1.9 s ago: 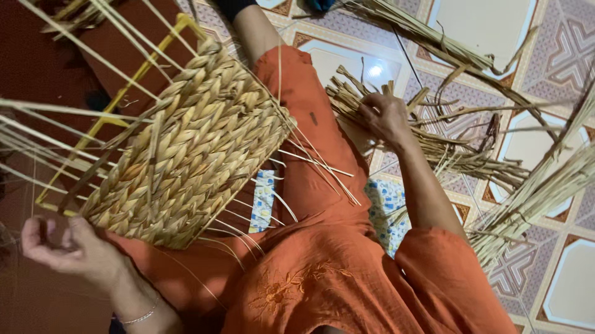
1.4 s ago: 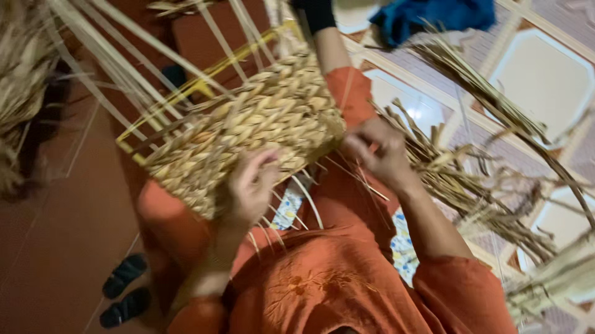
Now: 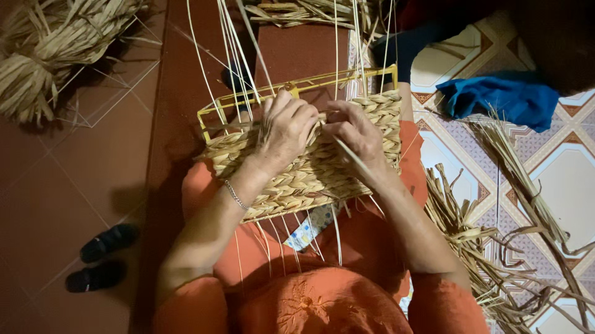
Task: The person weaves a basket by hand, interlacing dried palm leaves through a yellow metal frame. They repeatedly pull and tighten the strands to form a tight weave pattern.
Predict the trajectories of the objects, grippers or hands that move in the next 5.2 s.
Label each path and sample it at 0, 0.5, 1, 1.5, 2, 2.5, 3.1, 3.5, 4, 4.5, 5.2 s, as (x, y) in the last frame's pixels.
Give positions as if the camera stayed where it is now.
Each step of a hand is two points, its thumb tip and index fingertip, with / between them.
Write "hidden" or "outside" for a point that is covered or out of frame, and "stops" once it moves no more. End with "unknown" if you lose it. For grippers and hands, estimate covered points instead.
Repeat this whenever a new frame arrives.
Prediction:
woven basket on yellow metal frame: (305, 148) (303, 151) (305, 153) (306, 150) (308, 151) (307, 151) (307, 149) (312, 150) (312, 151) (317, 144) (329, 140)
dried palm leaf strand: hidden (282, 147) (285, 121) (267, 72) (312, 82) (322, 91) (225, 69) (201, 66) (274, 138) hidden hidden
dried palm leaf strand: hidden hidden hidden hidden hidden hidden hidden hidden hidden (447, 204) (444, 190)
left hand: (316, 118)/(312, 117) (297, 149)/(288, 136) (265, 117)/(264, 116) (276, 119)/(283, 116) (290, 115)/(298, 110) (283, 113)/(283, 114) (292, 110)/(291, 106) (282, 114)/(284, 117) (249, 126)/(256, 113) (260, 150)/(255, 142) (289, 167)/(292, 163)
right hand: (332, 132)/(327, 122) (320, 93)/(324, 73) (312, 123)/(303, 107) (309, 97)/(307, 98) (297, 122)/(301, 118) (346, 107)/(340, 100) (406, 106)/(399, 117) (409, 107)/(402, 120) (409, 106)/(405, 112) (446, 181)/(449, 179) (442, 184)/(439, 181)

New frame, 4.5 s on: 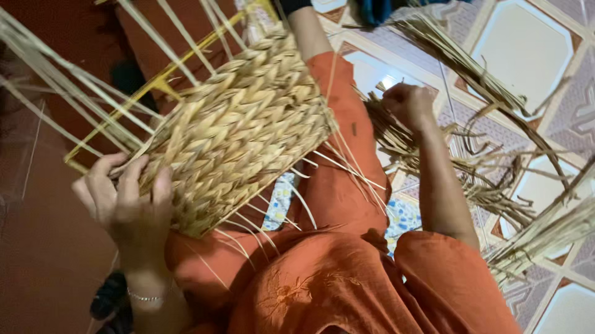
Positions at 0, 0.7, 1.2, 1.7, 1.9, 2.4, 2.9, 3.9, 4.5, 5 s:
woven basket on yellow metal frame: (223, 130) (226, 124) (209, 141) (213, 141) (215, 141) (208, 146) stops
dried palm leaf strand: (395, 121) (380, 112) (167, 190) (106, 163) (80, 152) (85, 197) (104, 167) (133, 150) (128, 156) (132, 155)
left hand: (156, 171)/(144, 166) (191, 176)/(190, 172) (104, 208)/(133, 197) unknown
right hand: (386, 97)/(388, 94) (374, 106)/(371, 104) (244, 152)/(242, 145) (176, 86)/(172, 86) (185, 91)/(177, 94) (176, 106)/(173, 103) (178, 88)/(164, 94) (190, 91)/(174, 103) (175, 118)/(175, 118) (176, 103)/(178, 107)

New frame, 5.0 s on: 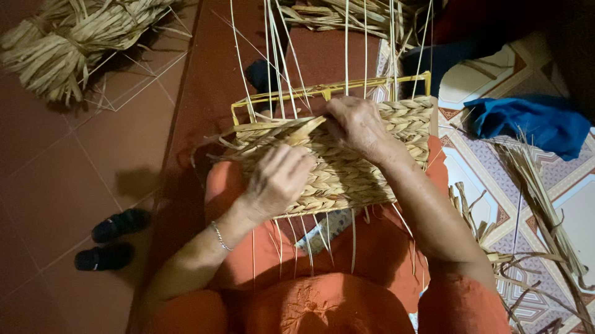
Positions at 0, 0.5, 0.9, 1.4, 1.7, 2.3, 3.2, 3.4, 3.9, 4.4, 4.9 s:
dried palm leaf strand: (270, 125) (256, 133) (263, 88) (255, 129) (286, 134) (277, 142) (271, 108) (268, 106) (253, 114) (283, 130) (278, 127)
left hand: (307, 157)/(310, 150) (304, 115)/(301, 121) (290, 99)/(294, 101) (289, 144)/(296, 127) (268, 136)/(265, 127) (240, 165)/(239, 133) (289, 121)/(291, 122) (302, 102)/(300, 103) (265, 137)/(278, 129) (278, 132)/(269, 124) (270, 134)/(261, 129)
right hand: (327, 110)/(326, 112) (328, 115)/(334, 110) (328, 113)/(331, 109) (318, 112)/(313, 107) (317, 103)/(321, 116) (315, 103)/(316, 90) (315, 124)/(315, 117) (316, 123)/(316, 116) (313, 112)/(303, 118) (308, 107)/(311, 105) (298, 120)/(289, 112)

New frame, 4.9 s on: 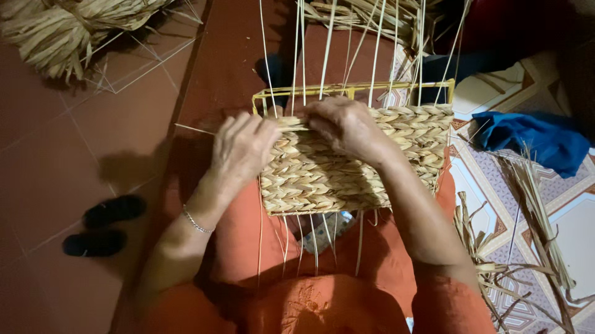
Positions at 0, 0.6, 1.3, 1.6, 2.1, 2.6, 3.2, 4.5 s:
dried palm leaf strand: (290, 122) (275, 91) (241, 114) (269, 128) (278, 138) (268, 105) (254, 86) (263, 126)
left hand: (281, 129)/(272, 123) (292, 105)/(298, 96) (263, 125)/(272, 104) (261, 126)/(254, 116) (266, 144)/(259, 136) (273, 122)/(272, 116) (240, 85)/(260, 99) (245, 124)/(247, 123)
right hand: (311, 117)/(303, 109) (312, 114)/(313, 117) (308, 112)/(299, 109) (303, 109)/(303, 113) (308, 105)/(291, 99) (298, 118)/(297, 115) (303, 108)/(302, 110) (460, 205)/(467, 198)

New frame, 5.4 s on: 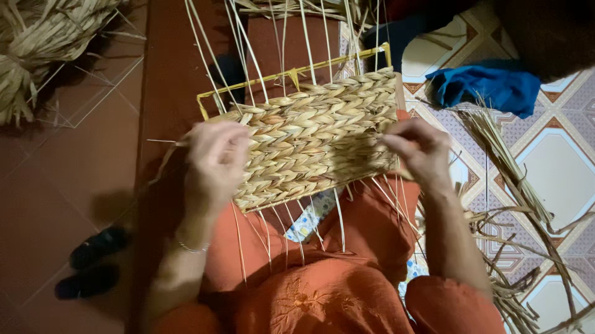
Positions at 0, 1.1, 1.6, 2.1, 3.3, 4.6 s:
dried palm leaf strand: (372, 142) (137, 151) (169, 140) (187, 136) (164, 96) (173, 123)
left hand: (244, 136)/(243, 132) (206, 118)/(202, 118) (244, 121)/(239, 120) (226, 154)/(212, 138) (170, 124)/(200, 134) (183, 128)/(180, 120)
right hand: (387, 137)/(391, 134) (260, 105)/(259, 109) (259, 117)/(263, 115) (252, 109)/(243, 107) (234, 112)/(230, 108) (230, 126)/(221, 116)

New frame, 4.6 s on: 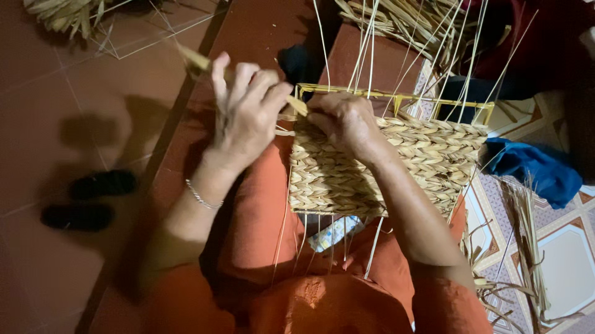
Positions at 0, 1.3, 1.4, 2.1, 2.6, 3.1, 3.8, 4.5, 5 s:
woven basket on yellow metal frame: (384, 157) (386, 161) (381, 161) (373, 163) (379, 160) (375, 161) (372, 159) (348, 141) (343, 139)
dried palm leaf strand: (270, 93) (323, 84) (325, 81) (309, 95) (275, 107) (254, 104) (223, 89) (257, 80) hidden
left hand: (280, 101)/(283, 94) (289, 102)/(293, 97) (290, 103)/(294, 103) (268, 101)/(269, 96) (254, 93)/(257, 89) (222, 73)/(229, 73) (137, 59)/(161, 62) (269, 84)/(271, 82) (269, 92)/(270, 86)
right hand: (314, 116)/(311, 105) (333, 132)/(337, 120) (420, 122)/(420, 119) (472, 150)/(454, 161) (474, 156)/(458, 167) (466, 160)/(449, 169) (459, 166)/(445, 173) (467, 212)/(463, 207) (493, 271)/(490, 269)

